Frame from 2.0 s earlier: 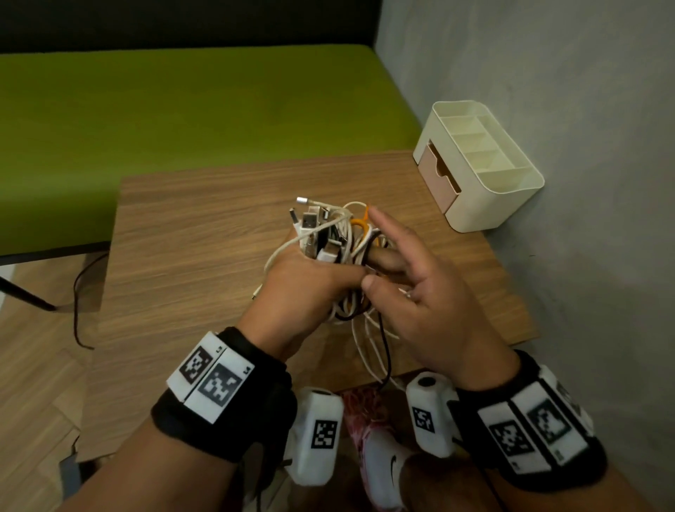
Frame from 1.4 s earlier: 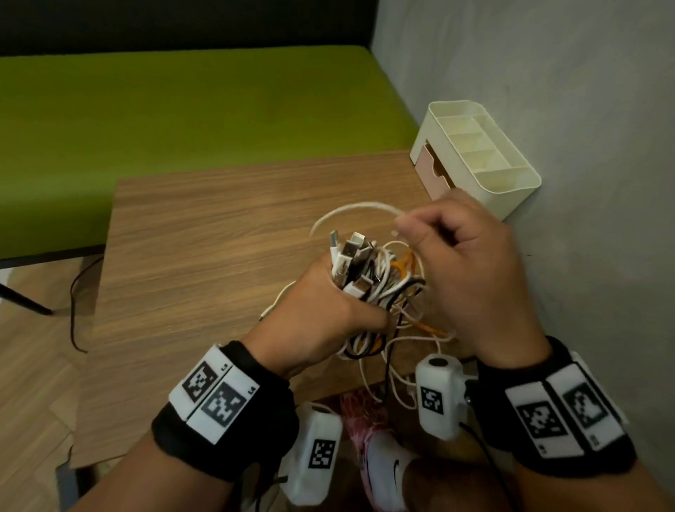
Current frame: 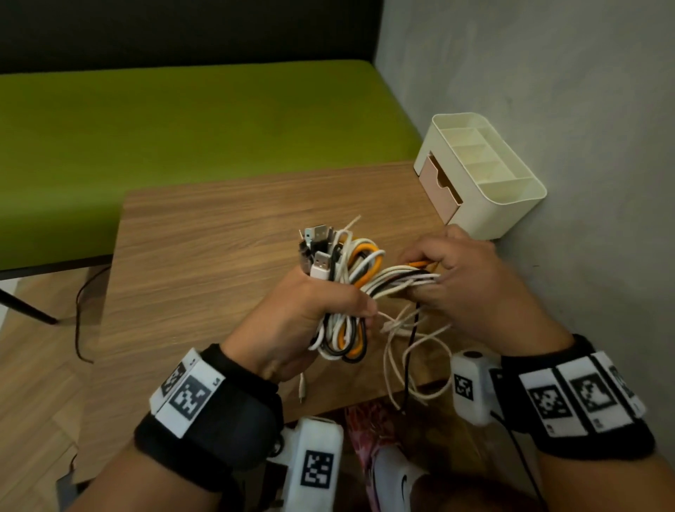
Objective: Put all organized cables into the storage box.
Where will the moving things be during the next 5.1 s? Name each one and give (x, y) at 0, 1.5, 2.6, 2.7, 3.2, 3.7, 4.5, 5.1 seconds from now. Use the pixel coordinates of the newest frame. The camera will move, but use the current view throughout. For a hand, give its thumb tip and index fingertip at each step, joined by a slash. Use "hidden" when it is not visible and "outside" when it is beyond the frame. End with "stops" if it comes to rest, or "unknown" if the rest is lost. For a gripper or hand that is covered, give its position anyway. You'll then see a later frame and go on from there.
bundle of white, black and orange cables: (346, 285) (260, 237) (320, 253) (305, 245) (287, 230) (315, 244) (378, 288) (351, 281)
left hand: (374, 314)/(369, 298) (278, 231)/(264, 241) (342, 257)/(330, 267) (344, 265)/(323, 264) (308, 226)/(300, 240) (350, 253)/(337, 252) (418, 311)/(411, 291) (383, 308)/(378, 295)
right hand: (388, 290)/(392, 274) (448, 229)/(446, 252) (353, 288)/(373, 187) (345, 311)/(340, 245) (355, 353)/(365, 244) (393, 222)/(381, 239) (395, 243)/(415, 212) (375, 302)/(362, 212)

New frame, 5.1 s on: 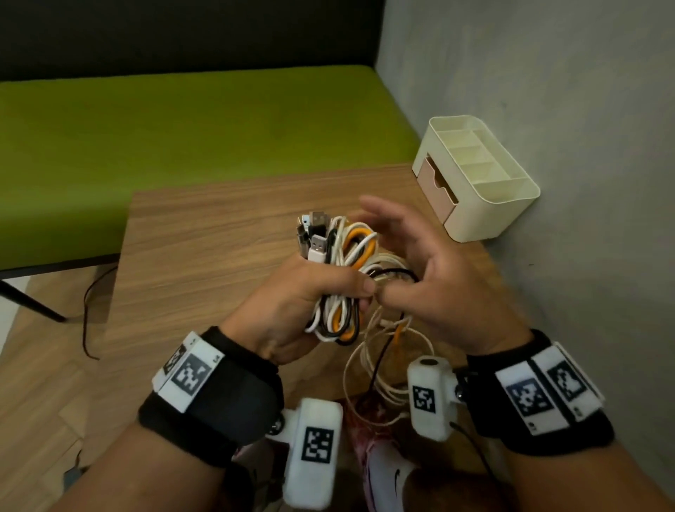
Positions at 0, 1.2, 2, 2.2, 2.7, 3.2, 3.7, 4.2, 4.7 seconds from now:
bundle of white, black and orange cables: (344, 272) (275, 225) (310, 240) (304, 237) (316, 243) (330, 247) (341, 248) (333, 236) (334, 246)
left hand: (374, 297)/(369, 285) (297, 226)/(290, 235) (324, 249)/(318, 234) (315, 242)/(308, 233) (330, 247)/(323, 239) (346, 260)/(355, 232) (362, 273)/(360, 244) (367, 261)/(360, 228) (366, 266)/(364, 229)
right hand: (367, 292)/(355, 207) (363, 233)/(353, 232) (393, 220)/(381, 202) (380, 224)/(358, 223) (370, 226)/(361, 219) (365, 224)/(349, 210) (362, 223)/(337, 231) (346, 215)/(330, 212) (346, 231)/(323, 203)

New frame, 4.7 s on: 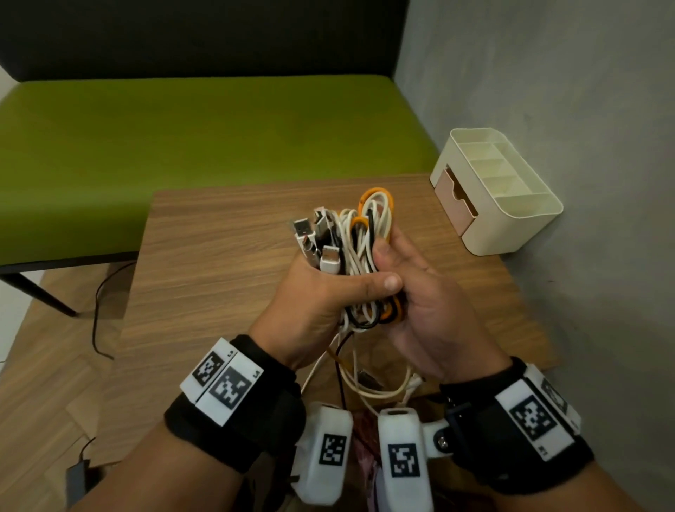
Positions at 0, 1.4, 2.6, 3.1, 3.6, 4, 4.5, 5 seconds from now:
bundle of white, black and orange cables: (359, 255) (327, 233) (350, 250) (357, 253) (351, 252) (346, 252) (349, 258) (368, 283)
left hand: (392, 278)/(390, 240) (355, 240)/(353, 245) (369, 256)/(373, 253) (376, 258)/(378, 248) (376, 249)/(381, 235) (370, 250)/(383, 243) (371, 266)/(373, 265) (397, 297)/(400, 285)
right hand: (373, 242)/(348, 212) (382, 250)/(377, 250) (399, 242)/(406, 230) (386, 256)/(387, 225) (383, 259)/(377, 221) (355, 270)/(351, 229) (410, 257)/(378, 238) (399, 277)/(396, 210)

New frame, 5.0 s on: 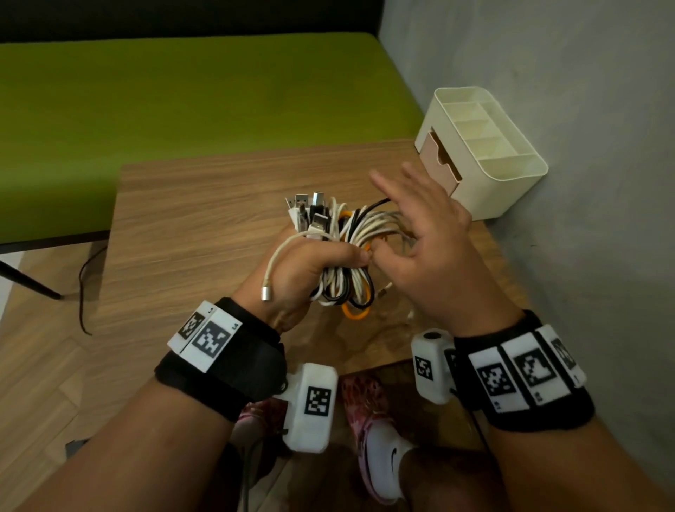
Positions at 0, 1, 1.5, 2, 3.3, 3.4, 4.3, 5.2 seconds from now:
bundle of white, black and orange cables: (344, 249) (336, 236) (348, 236) (335, 228) (323, 210) (323, 207) (339, 259) (326, 228)
left hand: (373, 262)/(377, 250) (358, 249)/(358, 232) (382, 249)/(376, 222) (357, 240)/(353, 223) unknown
right hand: (375, 243)/(371, 172) (364, 215)/(339, 212) (386, 188)/(344, 200) (347, 204)/(347, 195) (264, 279)/(308, 266) (265, 280)/(307, 266) (387, 201)/(387, 196) (354, 213)/(349, 197)

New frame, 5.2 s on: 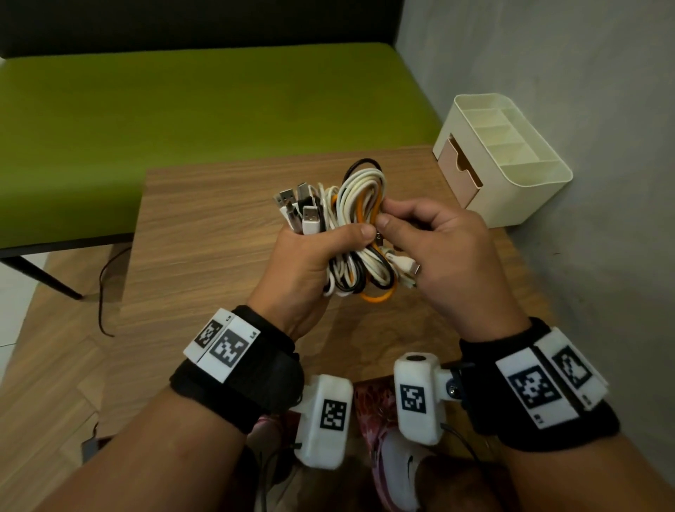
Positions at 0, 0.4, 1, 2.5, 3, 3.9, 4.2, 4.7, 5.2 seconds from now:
bundle of white, black and orange cables: (350, 230) (342, 222) (338, 218) (340, 232) (340, 226) (330, 225) (331, 224) (333, 220) (406, 240)
cream storage box with compartments: (502, 159) (502, 159) (502, 159) (504, 157) (416, 170) (389, 184) stops
small pink drawer: (459, 172) (459, 172) (459, 172) (461, 174) (399, 206) (385, 227) (382, 230) (389, 253) (412, 265)
left hand: (370, 232)/(373, 204) (363, 224)/(364, 201) (355, 220)/(355, 201) (362, 235)/(350, 215) (361, 232)/(349, 212) (348, 226)/(338, 207) (349, 226)/(336, 206) (356, 223)/(330, 189) (407, 261)/(397, 214)
right hand: (378, 216)/(373, 199) (380, 195)/(361, 204) (362, 215)/(339, 205) (490, 195)/(505, 178) (447, 196)/(462, 207) (419, 203)/(425, 192) (401, 240)/(402, 219) (409, 269)/(405, 271) (403, 283)/(414, 288)

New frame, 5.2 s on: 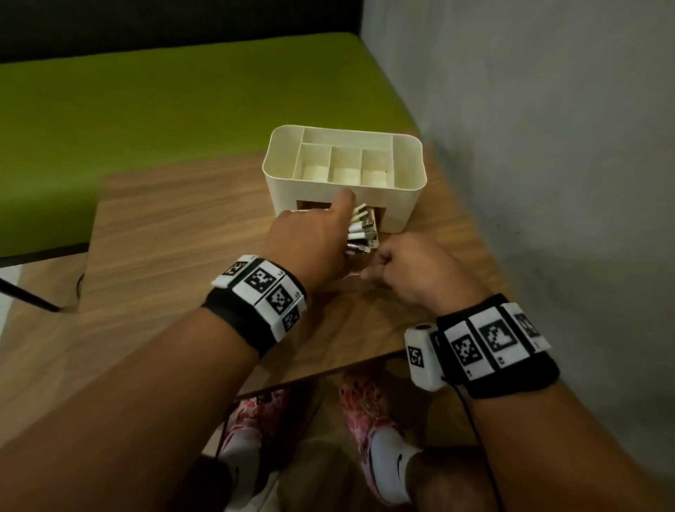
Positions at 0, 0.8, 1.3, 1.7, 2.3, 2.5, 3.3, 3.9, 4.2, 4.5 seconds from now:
bundle of white, black and orange cables: (359, 229) (342, 245) (334, 243) (329, 245) (324, 243) (338, 235) (349, 236) (346, 238) (325, 242) (343, 241)
cream storage box with compartments: (344, 174) (344, 174) (344, 174) (344, 174) (344, 174) (344, 174) (332, 188) (332, 189) (330, 188) (330, 197)
small pink drawer: (356, 253) (322, 249) (322, 249) (322, 249) (322, 249) (323, 239) (336, 248) (336, 253) (325, 256) (323, 247)
left hand: (361, 250)/(348, 203) (348, 265)/(340, 200) (323, 276)/(325, 225) (332, 275)/(328, 228) (322, 274)/(333, 237) (324, 259)/(337, 227) (330, 250)/(339, 217) (330, 255)/(339, 217) (306, 257)/(304, 245) (333, 258)/(324, 243)
right hand: (358, 272)/(368, 277) (345, 258)/(342, 231) (346, 255)/(341, 232) (338, 251)/(324, 216) (335, 239)/(324, 217) (349, 195)/(340, 175) (360, 214)/(345, 188) (352, 211)/(340, 185) (335, 224)/(337, 190) (333, 249)/(333, 204)

